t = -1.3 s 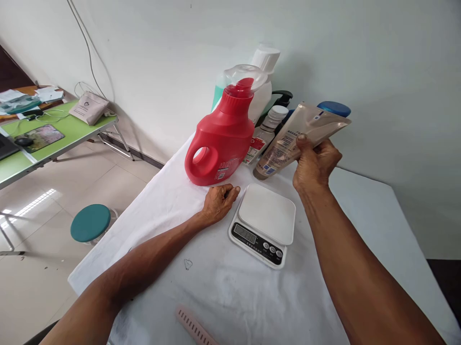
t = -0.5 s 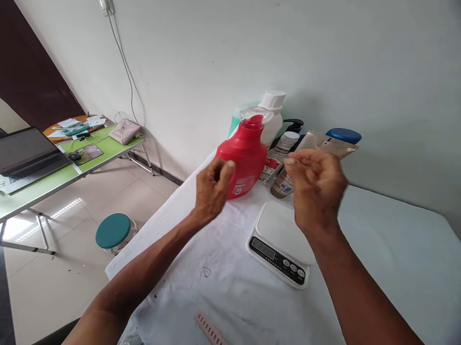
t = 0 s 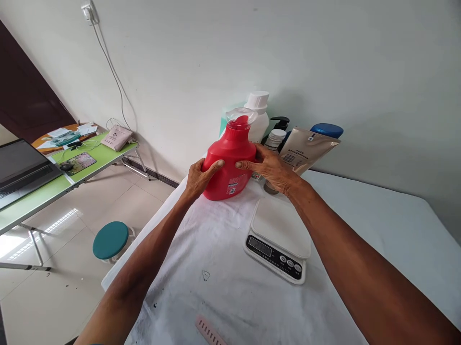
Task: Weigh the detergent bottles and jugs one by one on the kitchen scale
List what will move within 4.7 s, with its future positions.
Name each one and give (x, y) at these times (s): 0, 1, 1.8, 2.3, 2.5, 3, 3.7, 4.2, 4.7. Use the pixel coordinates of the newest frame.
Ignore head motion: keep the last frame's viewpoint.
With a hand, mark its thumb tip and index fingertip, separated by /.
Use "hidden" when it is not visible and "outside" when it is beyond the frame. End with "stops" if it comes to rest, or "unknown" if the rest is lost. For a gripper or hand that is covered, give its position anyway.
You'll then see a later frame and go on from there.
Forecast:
red detergent jug: (230, 163) (319, 166) (326, 184) (325, 184) (321, 185) (321, 185) (321, 185) (321, 185) (326, 186)
left hand: (224, 160)/(210, 172) (309, 165)/(266, 181) (328, 180)/(282, 190) (324, 180)/(285, 192) (279, 165)/(277, 179) (242, 182)/(238, 199) (245, 185)/(239, 199) (245, 184)/(239, 199) (292, 174)/(282, 186)
right hand: (234, 161)/(240, 150) (325, 179)/(352, 155) (339, 196)/(369, 176) (348, 196)/(364, 178) (436, 206)/(387, 197) (380, 242)/(341, 242) (371, 236)/(334, 242) (375, 240)/(349, 249) (346, 200)/(379, 183)

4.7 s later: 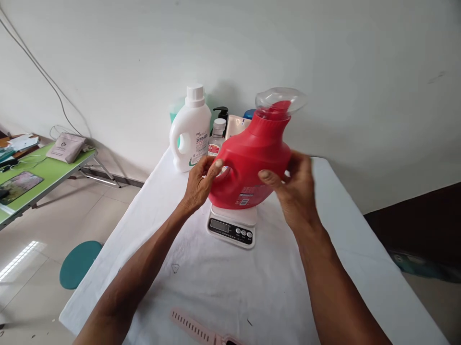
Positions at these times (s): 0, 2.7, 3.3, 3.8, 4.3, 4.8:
red detergent jug: (251, 163) (327, 136) stops
white detergent jug: (191, 133) (191, 133) (194, 134) (185, 139) (190, 141) (247, 156)
left hand: (221, 158)/(220, 170) (215, 174)/(222, 189) (181, 134)/(172, 138) (183, 130)/(177, 141) (169, 129)/(154, 156) (234, 145)/(208, 164)
right hand: (259, 172)/(280, 154) (317, 150)/(326, 144) (293, 186)/(310, 192) (290, 196)/(298, 198) (288, 193)/(293, 196) (294, 191)/(295, 196)

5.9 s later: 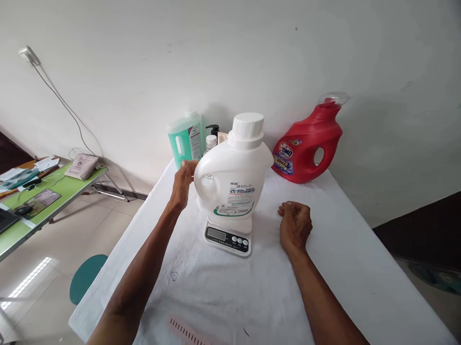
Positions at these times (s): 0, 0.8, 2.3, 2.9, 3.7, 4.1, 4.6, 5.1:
white detergent jug: (233, 176) (233, 176) (234, 174) (265, 155) (293, 154) (303, 154) stops
right hand: (287, 202)/(288, 205) (277, 201)/(274, 209) (284, 200)/(281, 210) (290, 232)/(278, 249) (295, 234)/(281, 252) (293, 234)/(280, 249) (287, 233)/(278, 248) (287, 233)/(278, 248)

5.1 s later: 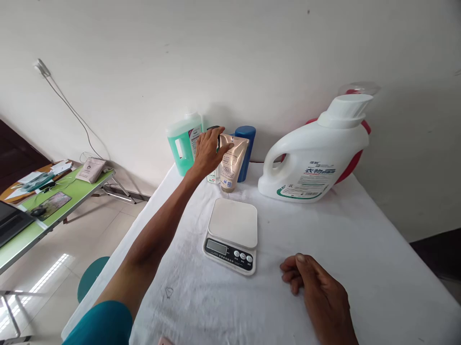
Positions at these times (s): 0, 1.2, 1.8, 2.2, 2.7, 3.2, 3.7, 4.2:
beige squeeze tube: (231, 162) (237, 190) stops
left hand: (232, 145)/(227, 133) (251, 161)/(241, 170) (237, 156)/(236, 153) (189, 180)/(203, 193) (192, 187)/(202, 202) stops
right hand: (295, 252)/(286, 268) (296, 251)/(285, 268) (296, 252)/(286, 268) (293, 252)/(285, 268) (290, 251)/(284, 267) (287, 251)/(283, 266) (285, 250)/(283, 267) (274, 241)/(280, 239)

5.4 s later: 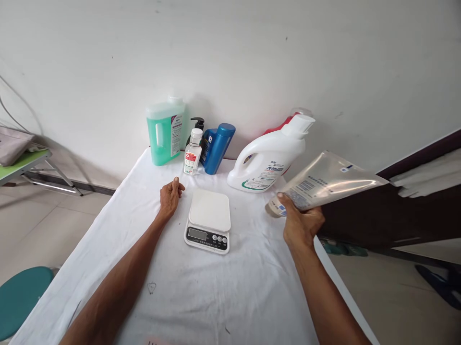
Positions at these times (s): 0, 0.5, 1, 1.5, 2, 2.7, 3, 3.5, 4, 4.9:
beige squeeze tube: (321, 185) (314, 171) (294, 174) stops
blue bottle: (218, 148) (218, 148) (218, 148) (218, 148) (221, 147) (227, 147) (242, 167) (240, 185) stops
right hand: (278, 190)/(291, 193) (285, 181)/(299, 182) (282, 187)/(303, 189) (201, 158)/(226, 145) unknown

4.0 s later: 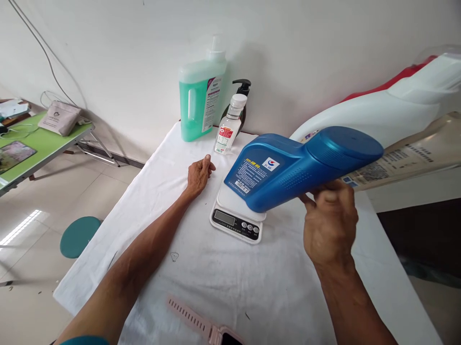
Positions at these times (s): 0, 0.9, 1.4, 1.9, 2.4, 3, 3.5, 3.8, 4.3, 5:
blue bottle: (292, 171) (292, 171) (292, 171) (280, 172) (404, 171) (405, 194) (367, 189) stops
small clear bottle with white cap: (229, 126) (229, 126) (229, 126) (229, 126) (229, 126) (229, 126) (229, 126) (229, 126) (229, 128) (280, 155)
right hand: (314, 192)/(309, 181) (295, 216)/(280, 223) (292, 215)/(284, 219) (269, 165)/(312, 157) (379, 159)/(457, 141) (383, 176)/outside (294, 168)/(338, 152) (220, 140)/(246, 120) (215, 134)/(232, 123) (247, 161)/(282, 166)

